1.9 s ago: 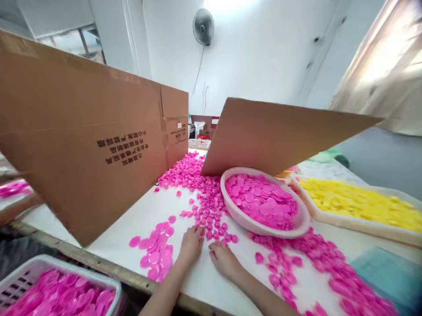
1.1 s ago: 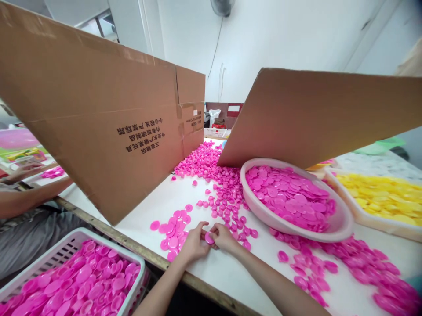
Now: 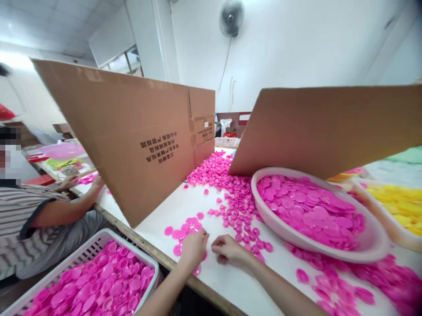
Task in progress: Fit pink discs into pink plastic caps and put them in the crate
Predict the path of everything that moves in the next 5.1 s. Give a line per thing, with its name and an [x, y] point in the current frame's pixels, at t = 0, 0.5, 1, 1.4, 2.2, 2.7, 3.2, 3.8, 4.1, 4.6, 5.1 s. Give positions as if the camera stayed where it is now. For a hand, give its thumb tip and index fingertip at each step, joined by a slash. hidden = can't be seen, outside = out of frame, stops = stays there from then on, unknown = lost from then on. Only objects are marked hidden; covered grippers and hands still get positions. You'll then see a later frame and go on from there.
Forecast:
pink plastic disc: hidden [224, 247] [232, 242] [225, 244] hidden hidden hidden hidden hidden hidden hidden
pink plastic disc: hidden hidden hidden hidden hidden hidden [224, 256] [218, 249] [248, 248] [239, 254] hidden
left hand: [208, 233]/[207, 236] [206, 236]/[205, 223] [225, 245]/[220, 230] [226, 246]/[222, 232] [225, 226]/[223, 222] [180, 241]/[180, 240] [215, 235]/[218, 223] [213, 224]/[212, 223] [235, 250]/[233, 248] [236, 260]/[233, 255] [239, 234]/[239, 229]
right hand: [216, 247]/[216, 246] [223, 248]/[220, 246] [233, 238]/[231, 235] [225, 242]/[225, 239] [232, 251]/[228, 239] [214, 255]/[207, 248] [230, 261]/[222, 253] [217, 253]/[214, 251] [250, 246]/[248, 243] [240, 254]/[240, 248] [248, 258]/[248, 259]

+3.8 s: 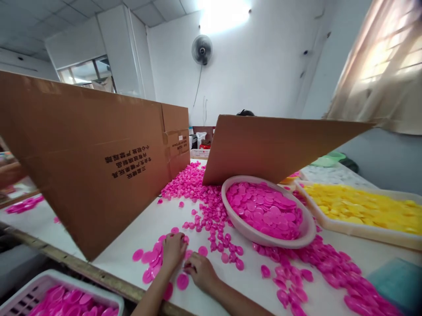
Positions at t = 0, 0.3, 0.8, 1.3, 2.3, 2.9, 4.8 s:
pink plastic disc: [189, 266] [217, 257] [210, 266] hidden hidden hidden hidden
pink plastic disc: hidden hidden [190, 255] [190, 255] [190, 255] [218, 269] hidden
left hand: [184, 239]/[184, 238] [205, 262]/[204, 260] [207, 273]/[204, 268] [209, 244]/[210, 239] unknown
right hand: [188, 270]/[185, 269] [219, 255]/[218, 252] [211, 265]/[210, 259] [218, 267]/[218, 269] [207, 269]/[198, 256] [218, 261]/[213, 258] [192, 253]/[185, 247]

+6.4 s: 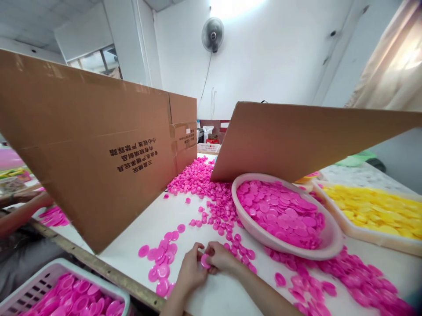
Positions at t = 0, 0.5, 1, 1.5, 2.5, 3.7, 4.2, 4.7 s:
pink plastic disc: [206, 261] [205, 271] [205, 269] hidden hidden hidden hidden hidden
pink plastic disc: hidden hidden hidden hidden [212, 251] [216, 261] [214, 269] [214, 268]
left hand: [207, 265]/[206, 250] [204, 239]/[204, 236] [204, 239]/[205, 246] [74, 307]/[73, 313] [210, 259]/[206, 235] [220, 273]/[215, 246] [211, 240]/[211, 237] [214, 239]/[214, 235]
right hand: [209, 260]/[207, 252] [206, 267]/[207, 262] [208, 263]/[206, 263] [192, 291]/[182, 282] [215, 249]/[211, 245] [215, 259]/[217, 258] [213, 264]/[215, 261] [215, 267]/[216, 262]

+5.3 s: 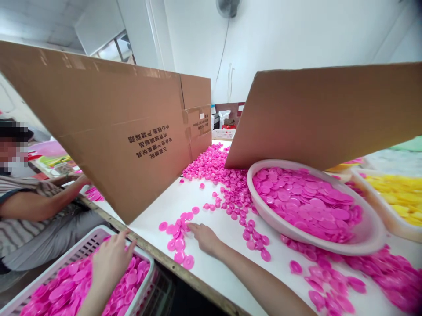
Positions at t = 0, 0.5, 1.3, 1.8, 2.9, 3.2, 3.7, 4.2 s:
pink plastic disc: [187, 226] [235, 251] [221, 239] [222, 243] hidden hidden hidden hidden
pink plastic disc: hidden hidden hidden hidden [215, 237] [228, 250] [218, 238] [217, 234]
left hand: [136, 237]/[131, 231] [211, 221]/[213, 212] [220, 228]/[219, 223] [217, 218]/[219, 216] [206, 223]/[206, 211] [220, 228]/[222, 225] [219, 242]/[216, 225] [220, 245]/[216, 228]
right hand: [198, 236]/[188, 224] [237, 254]/[232, 247] [220, 239]/[222, 234] [219, 242]/[223, 237] [214, 251]/[210, 244] [229, 251]/[224, 245] [218, 235]/[218, 235] [218, 232]/[219, 232]

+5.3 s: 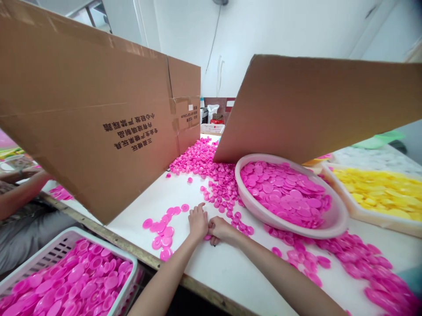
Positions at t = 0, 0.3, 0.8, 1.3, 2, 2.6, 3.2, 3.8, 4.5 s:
pink plastic disc: hidden hidden hidden hidden [216, 235] [211, 236] [211, 244] [212, 243] hidden
left hand: [204, 211]/[203, 204] [204, 213]/[205, 206] [200, 215]/[201, 221] [154, 225]/[153, 219] [209, 223]/[210, 216] [213, 243]/[210, 227] [213, 212]/[214, 206] [210, 212]/[210, 205] [104, 255]/[105, 251]
right hand: [206, 233]/[208, 230] [207, 235]/[211, 231] [205, 227]/[206, 224] [202, 203]/[200, 193] [216, 232]/[215, 230] [211, 235]/[212, 232] [212, 240]/[215, 237] [214, 241]/[215, 236] [176, 237]/[165, 230]

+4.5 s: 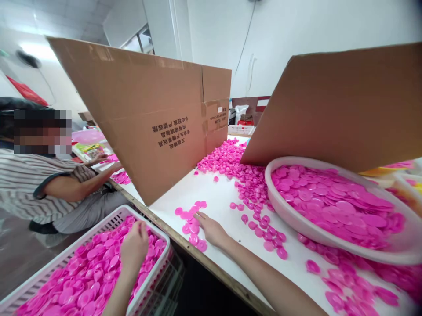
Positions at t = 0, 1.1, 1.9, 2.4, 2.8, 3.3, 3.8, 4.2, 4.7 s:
pink plastic disc: hidden hidden hidden hidden hidden [237, 243] [238, 231] [235, 232] [236, 235]
left hand: [151, 227]/[151, 225] [235, 243]/[234, 226] [234, 216]/[238, 211] [234, 218]/[236, 226] [149, 232]/[146, 231] [241, 222]/[248, 214] [237, 235]/[235, 230] [236, 234]/[233, 222] [234, 210]/[235, 208]
right hand: [204, 227]/[195, 219] [232, 235]/[235, 233] [237, 242]/[236, 235] [233, 243]/[232, 237] unknown

